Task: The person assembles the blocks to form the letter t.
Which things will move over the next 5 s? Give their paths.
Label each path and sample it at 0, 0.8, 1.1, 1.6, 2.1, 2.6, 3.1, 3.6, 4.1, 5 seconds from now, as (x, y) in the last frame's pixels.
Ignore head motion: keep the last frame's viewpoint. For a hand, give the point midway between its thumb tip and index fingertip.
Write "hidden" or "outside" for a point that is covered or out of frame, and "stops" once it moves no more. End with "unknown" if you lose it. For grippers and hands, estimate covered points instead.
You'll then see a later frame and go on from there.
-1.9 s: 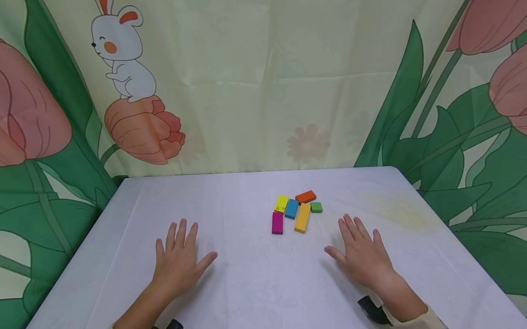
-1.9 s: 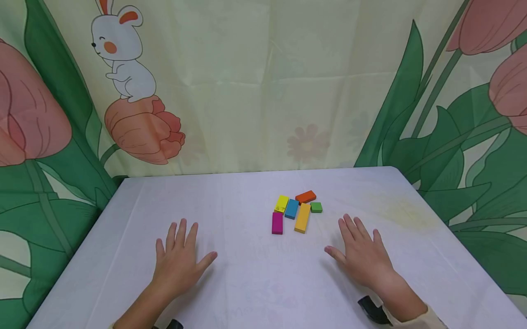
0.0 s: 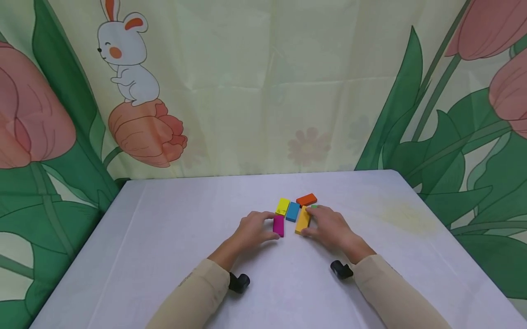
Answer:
long yellow-orange block: (303, 220) (304, 224) (305, 227) (306, 233) (307, 236) (307, 236) (308, 241) (309, 245) (310, 250) (311, 257)
magenta block: (278, 225) (279, 225) (278, 224) (278, 224) (279, 224) (279, 224) (278, 224) (283, 227) (284, 229) (291, 235)
left hand: (280, 228) (285, 228) (285, 226) (284, 224) (283, 225) (282, 224) (281, 226) (283, 230) (286, 234) (292, 239)
right hand: (306, 223) (309, 231) (310, 235) (311, 240) (310, 235) (310, 239) (311, 245) (312, 249) (313, 254) (315, 261)

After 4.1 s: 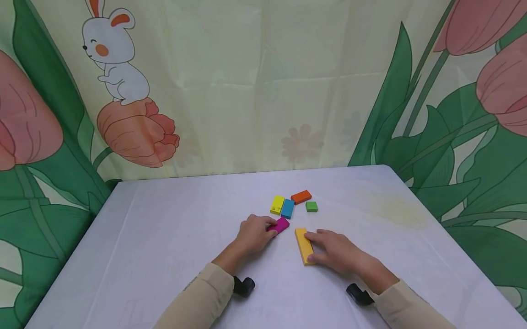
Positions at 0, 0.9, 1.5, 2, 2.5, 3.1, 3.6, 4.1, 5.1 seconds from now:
magenta block: (279, 227) (286, 232) (289, 234) (290, 234) (290, 234) (290, 235) (291, 234) stops
left hand: (281, 231) (287, 236) (289, 238) (290, 239) (291, 239) (291, 239) (296, 241) (300, 245) (303, 246)

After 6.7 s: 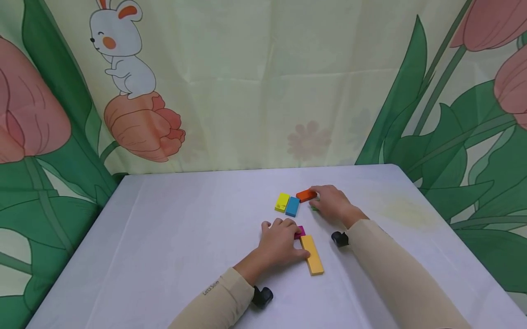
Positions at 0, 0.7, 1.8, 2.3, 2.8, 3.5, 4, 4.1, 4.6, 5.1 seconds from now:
red-orange block: (306, 195) (305, 195) (306, 203) (308, 212) (310, 217) (310, 222) (311, 225) (312, 226) stops
right hand: (312, 198) (311, 197) (309, 203) (311, 212) (312, 218) (313, 224) (313, 227) (314, 229) stops

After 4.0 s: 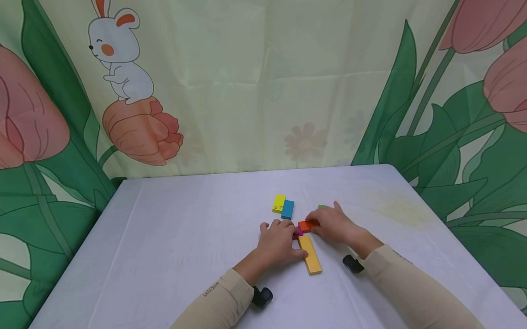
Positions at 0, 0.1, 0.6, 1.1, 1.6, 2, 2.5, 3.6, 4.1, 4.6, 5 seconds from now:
left hand: (306, 246) (306, 246) (306, 246) (305, 245) (306, 245) (306, 246) (306, 246) (288, 216) (291, 212) stops
right hand: (311, 227) (311, 229) (312, 231) (313, 232) (313, 233) (311, 239) stops

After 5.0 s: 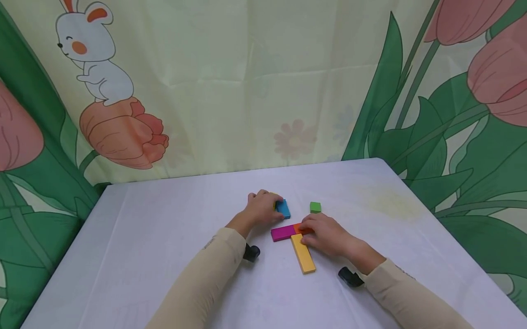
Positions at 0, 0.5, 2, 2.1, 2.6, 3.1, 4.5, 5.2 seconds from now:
left hand: (287, 210) (288, 212) (292, 217) (292, 217) (292, 216) (290, 215) (295, 216) unknown

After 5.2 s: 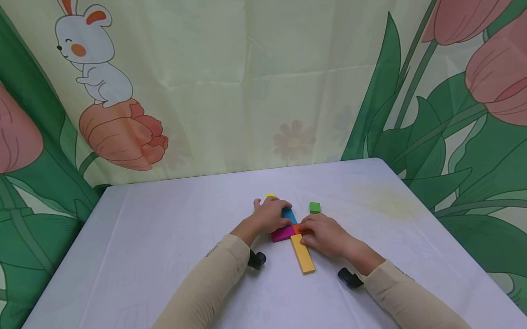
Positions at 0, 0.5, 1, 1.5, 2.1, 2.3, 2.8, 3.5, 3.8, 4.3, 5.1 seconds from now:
small green block: (315, 207) (315, 207) (315, 207) (315, 207) (315, 207) (314, 208) (315, 208) (317, 210) (318, 209) (319, 208) (324, 218)
right hand: (302, 238) (302, 238) (302, 238) (302, 238) (313, 222) (318, 213) (320, 208) (321, 208) (319, 206) (321, 208) (327, 218)

